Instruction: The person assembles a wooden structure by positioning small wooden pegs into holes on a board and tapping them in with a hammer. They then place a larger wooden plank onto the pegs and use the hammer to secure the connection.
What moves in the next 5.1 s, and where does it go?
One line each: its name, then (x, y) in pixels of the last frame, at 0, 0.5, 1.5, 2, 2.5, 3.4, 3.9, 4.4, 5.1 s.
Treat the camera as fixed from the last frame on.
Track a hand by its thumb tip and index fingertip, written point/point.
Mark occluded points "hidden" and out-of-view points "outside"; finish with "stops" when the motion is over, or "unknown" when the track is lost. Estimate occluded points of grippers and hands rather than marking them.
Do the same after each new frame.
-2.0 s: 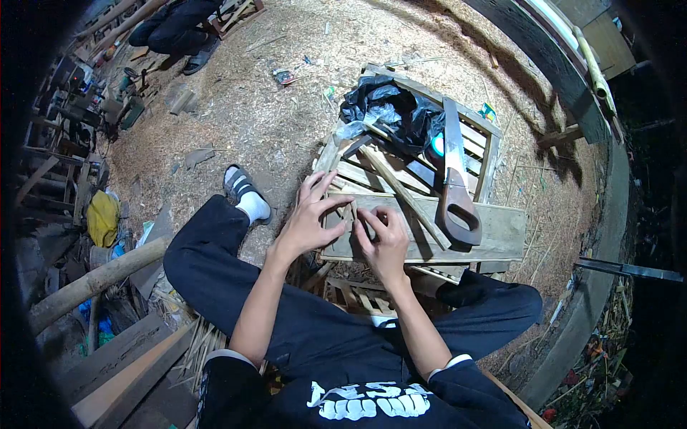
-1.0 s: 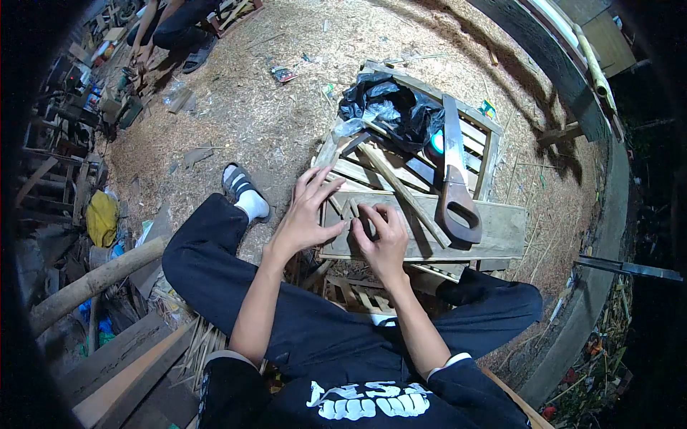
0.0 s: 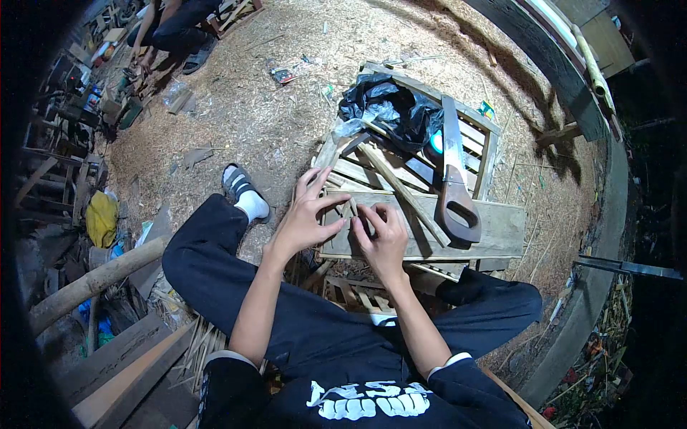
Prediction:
left hand: (340, 220)/(347, 195) (340, 221)/(347, 192) (349, 133)/(351, 118) (366, 137)/(372, 112) (374, 128)/(373, 105) (380, 162)/(390, 144) (351, 227)/(353, 219) (351, 223)/(344, 187) (354, 219)/(349, 196)
right hand: (357, 218)/(362, 203) (356, 218)/(364, 201) (396, 167)/(402, 150) (387, 121)/(383, 105) (385, 109)/(387, 106) (392, 165)/(399, 160) (361, 224)/(363, 212) (368, 212)/(368, 203) (361, 210)/(361, 202)

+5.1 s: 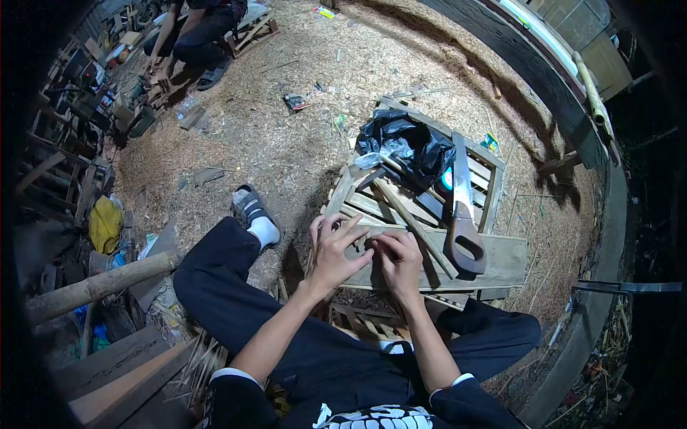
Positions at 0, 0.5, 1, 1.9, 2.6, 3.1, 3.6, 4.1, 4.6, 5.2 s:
wooden-handled hammer: (412, 223) (412, 223) (412, 223) (412, 223) (412, 223) (412, 223) (412, 223) (411, 224) (401, 267) (402, 272)
right hand: (376, 243)/(377, 235) (376, 242)/(376, 234) (376, 243)/(375, 234) (373, 244)/(374, 232) (376, 245)/(375, 234) (374, 248)/(375, 236) (398, 244)/(397, 227) (410, 235)/(420, 214) (403, 278)/(407, 258) (403, 284)/(407, 261)

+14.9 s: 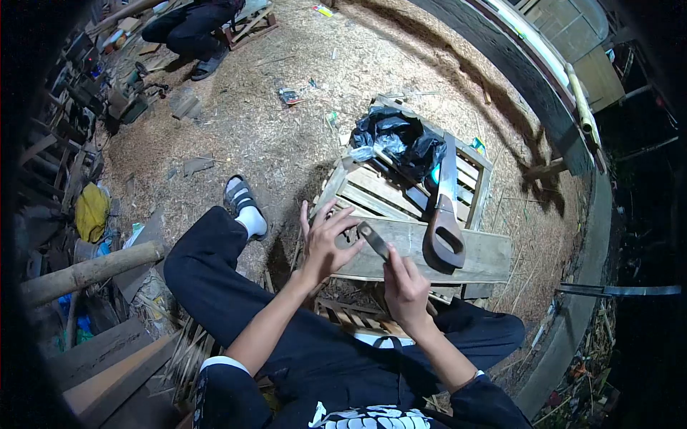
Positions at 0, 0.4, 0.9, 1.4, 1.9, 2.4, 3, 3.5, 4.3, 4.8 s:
wooden-handled hammer: (391, 263) (390, 258) (388, 260) (396, 260) (398, 257) (392, 258) (403, 254) (401, 255) (402, 251) (402, 244)
left hand: (358, 243)/(355, 219) (360, 240)/(355, 220) (362, 241)/(357, 220) (363, 240)/(356, 220) (361, 240)/(355, 221) (362, 242)/(357, 221) (368, 249)/(347, 198) (353, 249)/(342, 194) (359, 244)/(358, 215) (363, 241)/(360, 220)
right hand: (388, 264)/(389, 239) (385, 262)/(382, 237) (386, 265)/(384, 237) (388, 264)/(391, 236) (391, 261)/(395, 235) (386, 261)/(386, 233) (394, 255)/(400, 226) (394, 255)/(398, 230) (400, 248)/(407, 226) (397, 242)/(405, 220)

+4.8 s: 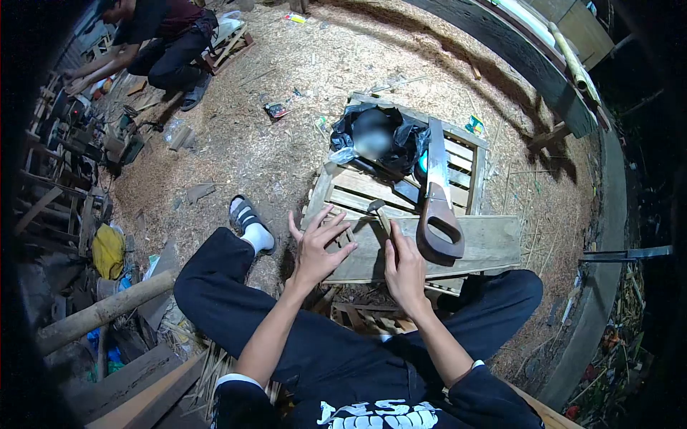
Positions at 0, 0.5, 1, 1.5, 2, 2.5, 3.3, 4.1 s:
wooden-handled hammer: (394, 242) (393, 244) (391, 244) (392, 246) (388, 227) hidden hidden (396, 218)
left hand: (356, 245)/(349, 224) (354, 249)/(344, 214) (354, 254)/(342, 208) (355, 244)/(352, 223) (352, 185)/(349, 168) (351, 189)/(353, 176) (354, 184)/(354, 170) (342, 238)/(344, 211)
right hand: (389, 241)/(394, 217) (388, 242)/(394, 218) (386, 246)/(394, 218) (385, 246)/(392, 218) (376, 216)/(375, 194) (379, 157)/(374, 149) (375, 185)/(373, 182) (367, 238)/(363, 225)

